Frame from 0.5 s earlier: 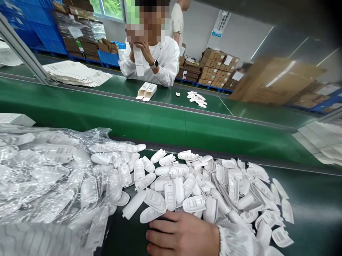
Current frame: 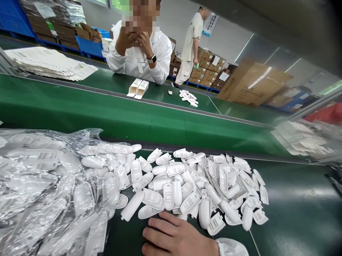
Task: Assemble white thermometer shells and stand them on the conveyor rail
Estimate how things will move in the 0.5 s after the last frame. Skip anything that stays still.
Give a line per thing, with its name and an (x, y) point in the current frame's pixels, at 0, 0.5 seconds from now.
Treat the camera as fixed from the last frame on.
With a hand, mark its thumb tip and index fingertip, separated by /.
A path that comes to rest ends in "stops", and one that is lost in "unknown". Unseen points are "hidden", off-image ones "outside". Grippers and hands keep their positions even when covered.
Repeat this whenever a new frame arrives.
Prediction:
right hand: outside/(145, 247) (155, 230)/(145, 219)

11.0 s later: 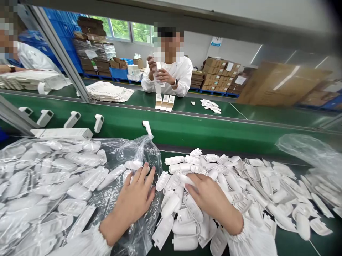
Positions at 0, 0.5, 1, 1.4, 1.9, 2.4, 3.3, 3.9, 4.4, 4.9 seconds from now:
white thermometer body: (148, 129) (148, 129) (148, 129) (148, 129) (166, 129) (176, 130) (197, 133) stops
white thermometer body: (99, 123) (99, 123) (99, 123) (99, 123) (99, 123) (99, 123) (99, 123) (146, 129) (155, 132) (160, 129)
white plastic cover: (186, 180) (188, 171) (206, 177) (184, 144) (176, 138) hidden hidden hidden hidden hidden
white plastic cover: hidden hidden hidden hidden hidden hidden (186, 159) (155, 136) hidden hidden
handful of white plastic covers: hidden hidden hidden hidden hidden (165, 145) (174, 160) (173, 169) (157, 156) (147, 150)
left hand: (152, 186)/(154, 169) (144, 181)/(154, 168) (147, 178)/(157, 171) (174, 174)/(177, 169) (181, 181)/(180, 176) (167, 147)/(166, 151) (172, 167)/(173, 162) (170, 175)/(169, 170) (157, 163)/(154, 162) unknown
right hand: (190, 184)/(185, 179) (193, 174)/(193, 170) (207, 178)/(208, 171) (185, 144)/(185, 141) (178, 139)/(178, 136) (183, 135)/(185, 132) (183, 162)/(182, 165) (155, 134)/(154, 133) (164, 136)/(163, 132) (168, 135)/(168, 132)

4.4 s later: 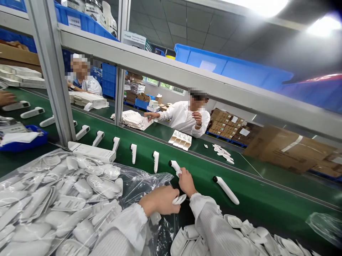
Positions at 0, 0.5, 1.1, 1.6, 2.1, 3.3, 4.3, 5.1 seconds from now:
white thermometer body: (176, 169) (180, 166) (245, 191) stops
white thermometer body: (156, 161) (156, 161) (156, 161) (172, 163) (229, 186) stops
white thermometer body: (134, 153) (134, 153) (134, 153) (134, 153) (134, 153) (170, 163) (209, 165) (209, 165)
white thermometer body: (116, 144) (116, 144) (116, 144) (116, 144) (116, 144) (116, 144) (165, 162) (177, 165)
handful of white plastic covers: (180, 199) (170, 189) (160, 178) (158, 178) (157, 182) (151, 170) (154, 170) (156, 170)
right hand: (181, 173)/(179, 169) (185, 174)/(185, 170) (174, 172)/(176, 172) (178, 174)/(178, 168) (164, 181)/(157, 171) (180, 174)/(179, 168) (173, 174)/(172, 167) (177, 169)/(177, 163)

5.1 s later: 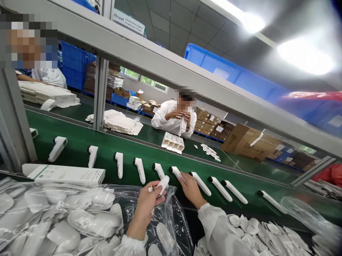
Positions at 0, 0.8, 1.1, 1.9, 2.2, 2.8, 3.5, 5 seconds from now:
white thermometer body: (178, 175) (210, 184) stops
white thermometer body: (159, 171) (172, 177) (174, 176) (195, 179) stops
white thermometer body: (140, 170) (140, 170) (140, 170) (168, 176) (172, 174) (220, 182) stops
white thermometer body: (119, 164) (119, 164) (119, 164) (119, 164) (119, 164) (119, 164) (119, 164) (189, 181)
handful of white plastic covers: (161, 186) (155, 196) (163, 187) (175, 182) hidden hidden hidden hidden
left hand: (165, 185)/(163, 183) (161, 186)/(153, 184) (166, 181)/(159, 183) (172, 187)/(169, 184) (186, 193)/(184, 193) outside/(212, 218) outside/(242, 231) (184, 190)/(181, 185)
right hand: (180, 179)/(178, 172) (179, 186)/(176, 181) (181, 185)/(179, 175) (176, 182)/(173, 180) (179, 185)/(175, 174) (218, 213)/(210, 202) (269, 229)/(268, 227) (200, 190)/(198, 182)

